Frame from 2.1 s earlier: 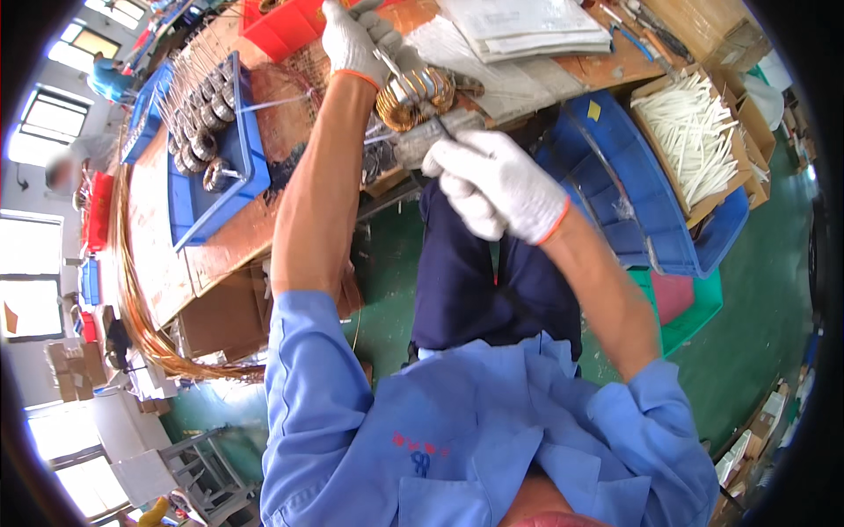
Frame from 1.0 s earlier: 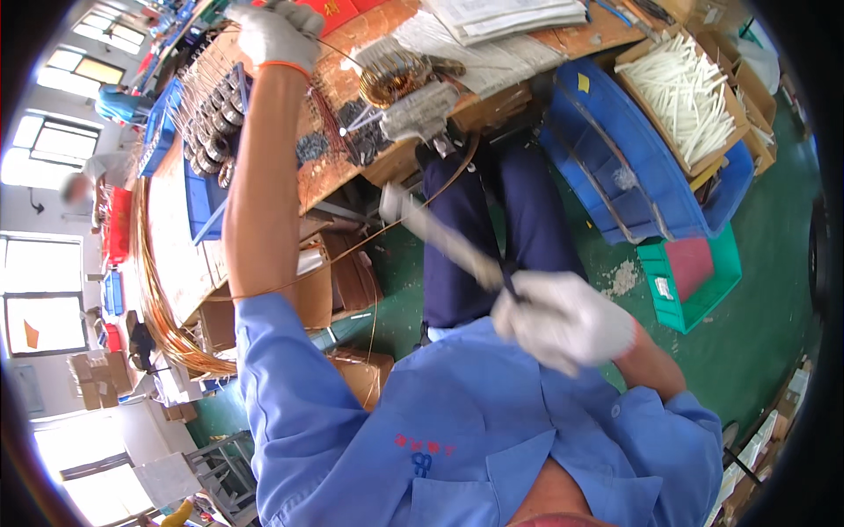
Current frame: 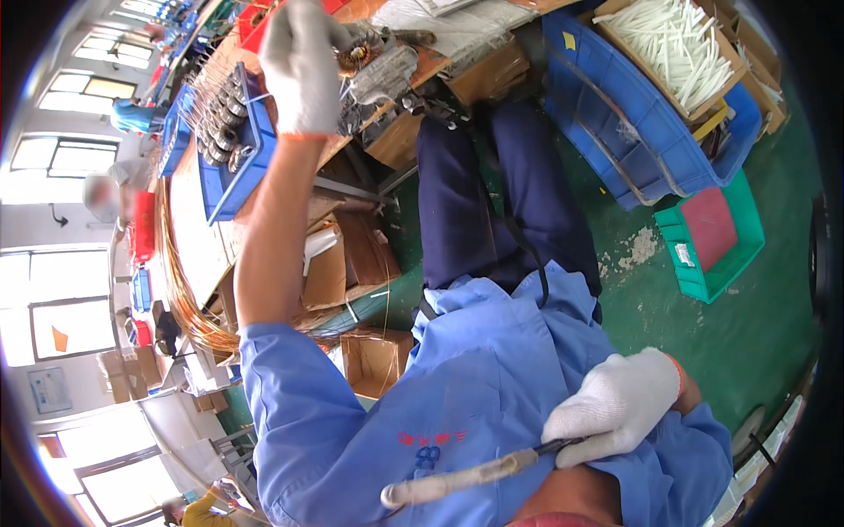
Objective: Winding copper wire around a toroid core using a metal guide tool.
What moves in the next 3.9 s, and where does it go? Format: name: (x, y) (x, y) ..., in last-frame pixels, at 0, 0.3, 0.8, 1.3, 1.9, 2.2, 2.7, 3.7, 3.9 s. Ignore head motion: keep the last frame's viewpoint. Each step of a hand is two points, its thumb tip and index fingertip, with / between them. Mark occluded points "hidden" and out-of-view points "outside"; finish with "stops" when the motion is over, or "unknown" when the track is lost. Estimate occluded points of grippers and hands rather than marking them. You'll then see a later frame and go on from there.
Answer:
metal guide hook with long taped shaft: (520, 461) (398, 114) (498, 235) (402, 128) (508, 304) (501, 346) (399, 103) (408, 119) (547, 268)
thick copper wire: (339, 102) (323, 36) (419, 118) (318, 41) (420, 167) (372, 97) (330, 43) (429, 123) (459, 152)
left hand: (308, 6)/(322, 1) outside (289, 43)/(269, 44) outside (334, 48)/(308, 38) outside (323, 16)/(335, 20) (305, 10)/(317, 24) (425, 103)/(418, 52)
right hand: (560, 460)/(552, 437) (407, 140)/(404, 169) (516, 290)/(520, 305) (418, 160)/(418, 190) (536, 341)/(542, 355) (546, 352)/(536, 351) (400, 129)/(401, 159) (409, 148)/(406, 178) (555, 303)/(563, 326)

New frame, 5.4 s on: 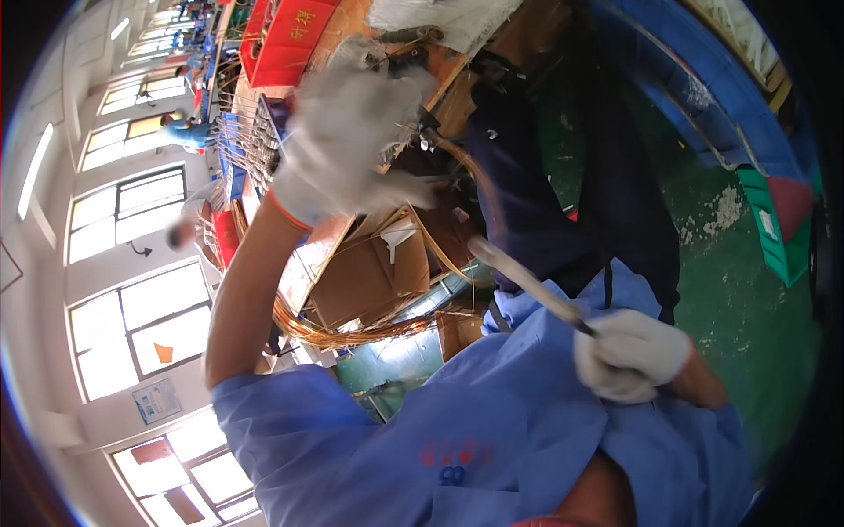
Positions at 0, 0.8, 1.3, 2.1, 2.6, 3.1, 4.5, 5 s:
copper-wound toroid core: (341, 106) (341, 106) (341, 106) (341, 106) (341, 106) (341, 106) (341, 106) (356, 97)
metal guide hook with long taped shaft: (568, 316) (474, 235) (616, 216) (502, 195) (397, 175) (513, 219) (605, 198) (376, 23)
thick copper wire: (475, 171) (300, 98) (465, 72) (354, 61) (360, 62) (365, 63) (448, 130) (448, 130)
left hand: (417, 137)/(399, 64) (291, 97)/(286, 57) (464, 89)/(448, 121) outside/(320, 12) (279, 68)/(296, 81) outside/(405, 17) (367, 118)/(369, 75) (375, 113)/(369, 76)
right hand: (590, 335)/(600, 374) (494, 275)/(519, 320) (624, 248)/(625, 271) (525, 212)/(534, 244) (420, 195)/(431, 230) (542, 230)/(555, 284) (613, 230)/(616, 267) (469, 45)/(472, 36)

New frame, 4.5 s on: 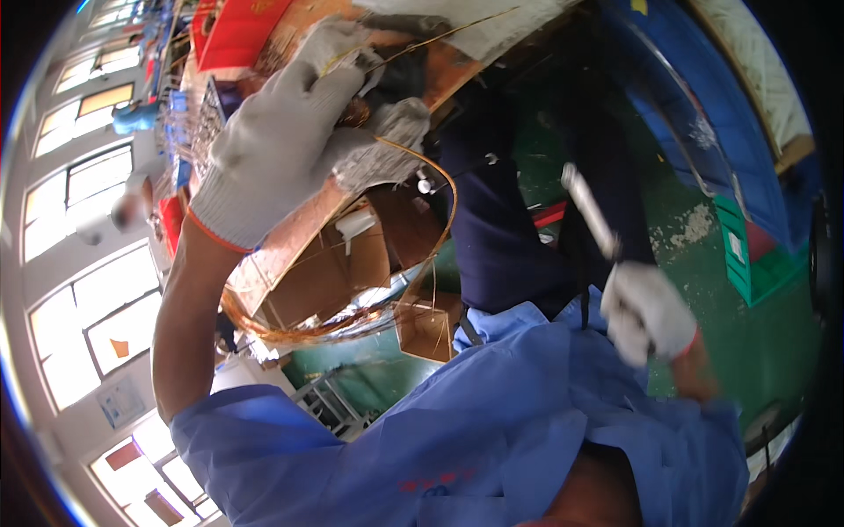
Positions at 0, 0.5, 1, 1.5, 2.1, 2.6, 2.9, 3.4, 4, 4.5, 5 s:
copper-wound toroid core: (352, 112) (347, 109) (347, 109) (323, 114) (365, 326) (473, 302) (481, 341) (413, 281) (273, 251) (280, 141) (317, 113)
metal guide hook with long taped shaft: (609, 248) outside stops
thick copper wire: (450, 184) (450, 184) (450, 184) (440, 159) (375, 294) (560, 222) (483, 278) (340, 265) (187, 305) (247, 254) (276, 223)
metal vise handle: (455, 171) (455, 171) (464, 149) (426, 153) (430, 171) (434, 191) (434, 191) (434, 191) (434, 191) (434, 191) (460, 160)
left hand: (347, 129)/(355, 73) (357, 125)/(356, 76) (364, 121)/(362, 74) (337, 119)/(329, 72) (378, 339)/(370, 254) (493, 299)/(481, 249) (505, 333)/(502, 286) (403, 271)/(371, 204) (336, 227)/(261, 182) (329, 131)/(283, 142) (345, 122)/(316, 140)
right hand: (610, 279)/(606, 314) (487, 49)/(489, 37) (452, 126)/(476, 112) (427, 165)/(429, 133) (332, 279)/(360, 299) (484, 300)/(470, 225) (469, 166)/(459, 221) (535, 225)/(500, 202) (338, 64)/(264, 96) (426, 89)/(387, 68) (476, 181)/(474, 159)

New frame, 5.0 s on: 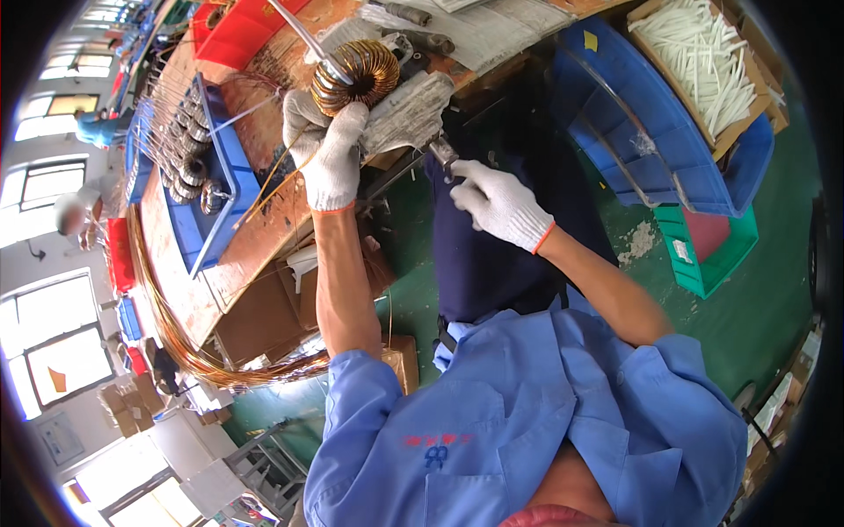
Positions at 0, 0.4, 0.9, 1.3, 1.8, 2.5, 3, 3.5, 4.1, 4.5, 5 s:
thick copper wire: (278, 188) (277, 188) (309, 190) (309, 190) (309, 190) (309, 190) (309, 190) hidden hidden hidden hidden
metal vise handle: (448, 165) (479, 128) (407, 189) stops
thin reddish copper wire: hidden hidden hidden (357, 258) (437, 280) (355, 127) (326, 85) (311, 112) (372, 72) (279, 145) (277, 146)
left hand: (361, 105)/(325, 120) (369, 118)/(329, 128) (309, 212)/(285, 207) (342, 272)/(355, 271) (344, 201)/(369, 199) (259, 83)/(285, 75) (296, 85)/(325, 76) (369, 111)/(345, 84) (346, 136)/(328, 99) (364, 131)/(332, 90) (368, 134)/(339, 85)
right hand: (458, 189)/(454, 172) (511, 114)/(486, 92) (403, 271)/(392, 267) (328, 219)/(321, 230) (531, 299)/(522, 288) (465, 155)/(460, 164) (404, 104)/(407, 132) (408, 115)/(408, 129) (411, 34)/(408, 28) (349, 49)/(354, 51) (314, 20)/(315, 21)

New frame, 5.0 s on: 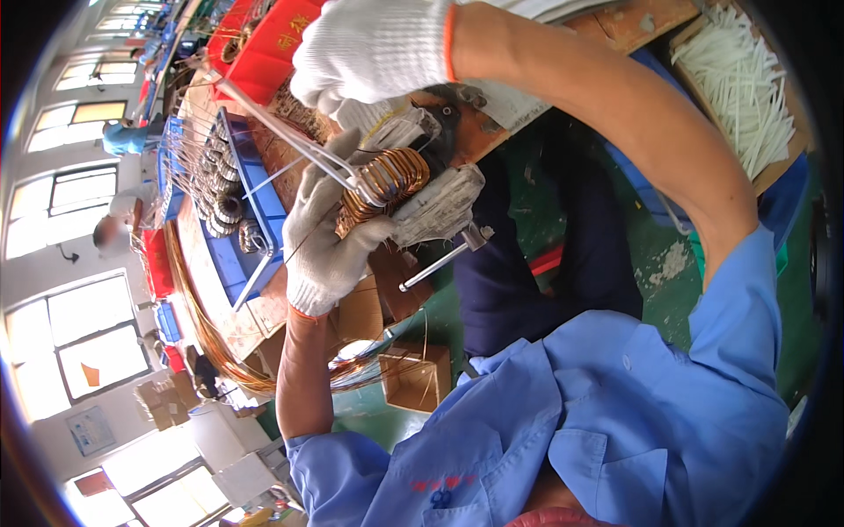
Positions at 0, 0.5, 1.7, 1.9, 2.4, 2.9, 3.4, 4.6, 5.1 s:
copper-wound toroid core: (384, 187) (384, 187) (384, 187) (384, 187) (380, 177) (377, 168) (384, 301) (503, 304) (513, 283)
thick copper wire: hidden hidden hidden hidden hidden hidden (490, 337) (609, 329) (617, 305)
metal vise handle: (442, 262) (442, 262) (442, 262) (442, 262) (442, 262) (499, 212) hidden hidden hidden
thin reddish copper wire: (310, 235) (330, 209) (321, 206) (313, 213) (445, 290) (441, 292) (436, 294) (501, 221) (510, 202)
dark metal guide hook with white tip: hidden (442, 78) (544, 318) (624, 309) (431, 67) stops
left hand: (398, 232)/(366, 162) (406, 210)/(370, 159) (385, 196)/(360, 152) (381, 213)/(342, 163) (406, 173)/(427, 130) (352, 186)/(349, 143) (391, 332)/(370, 254) (501, 301)/(510, 263) (502, 263)/(524, 241)
right hand: (330, 86)/(332, 84) (484, 90)/(476, 76) (575, 346)/(552, 355) (631, 320)/(615, 319) (504, 170)/(497, 149) (517, 204)/(513, 193) (470, 345)/(475, 323) (544, 211)/(526, 200) (518, 221)/(508, 211)

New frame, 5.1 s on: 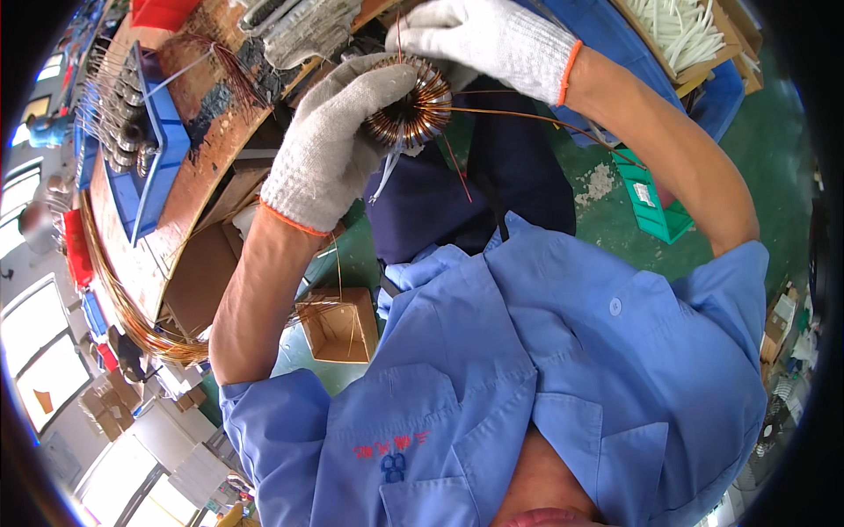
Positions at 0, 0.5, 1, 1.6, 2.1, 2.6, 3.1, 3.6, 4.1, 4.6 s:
copper-wound toroid core: (406, 101) (399, 83) (411, 92) (413, 106) (414, 104) (371, 124) (307, 127) outside hidden hidden
thick copper wire: (541, 119) (548, 83) (554, 46) (488, 74) (412, 20) outside outside hidden hidden hidden
thin reddish copper wire: (400, 36) (383, 27) hidden hidden (497, 74) (439, 75) (395, 77) hidden hidden hidden
left hand: (388, 66)/(415, 59) (386, 58)/(397, 52) (417, 96)/(384, 68) (405, 98)/(379, 65) (424, 119)/(436, 77) (396, 119)/(372, 76) (288, 106)/(312, 74) unknown
right hand: (405, 34)/(396, 39) (439, 91)/(445, 69) (442, 170)/(434, 155) (496, 112)/(489, 118) (528, 83)/(520, 91) (661, 11)/(635, 12) outside (515, 69)/(507, 85) (510, 102)/(504, 117) (505, 133)/(500, 148)

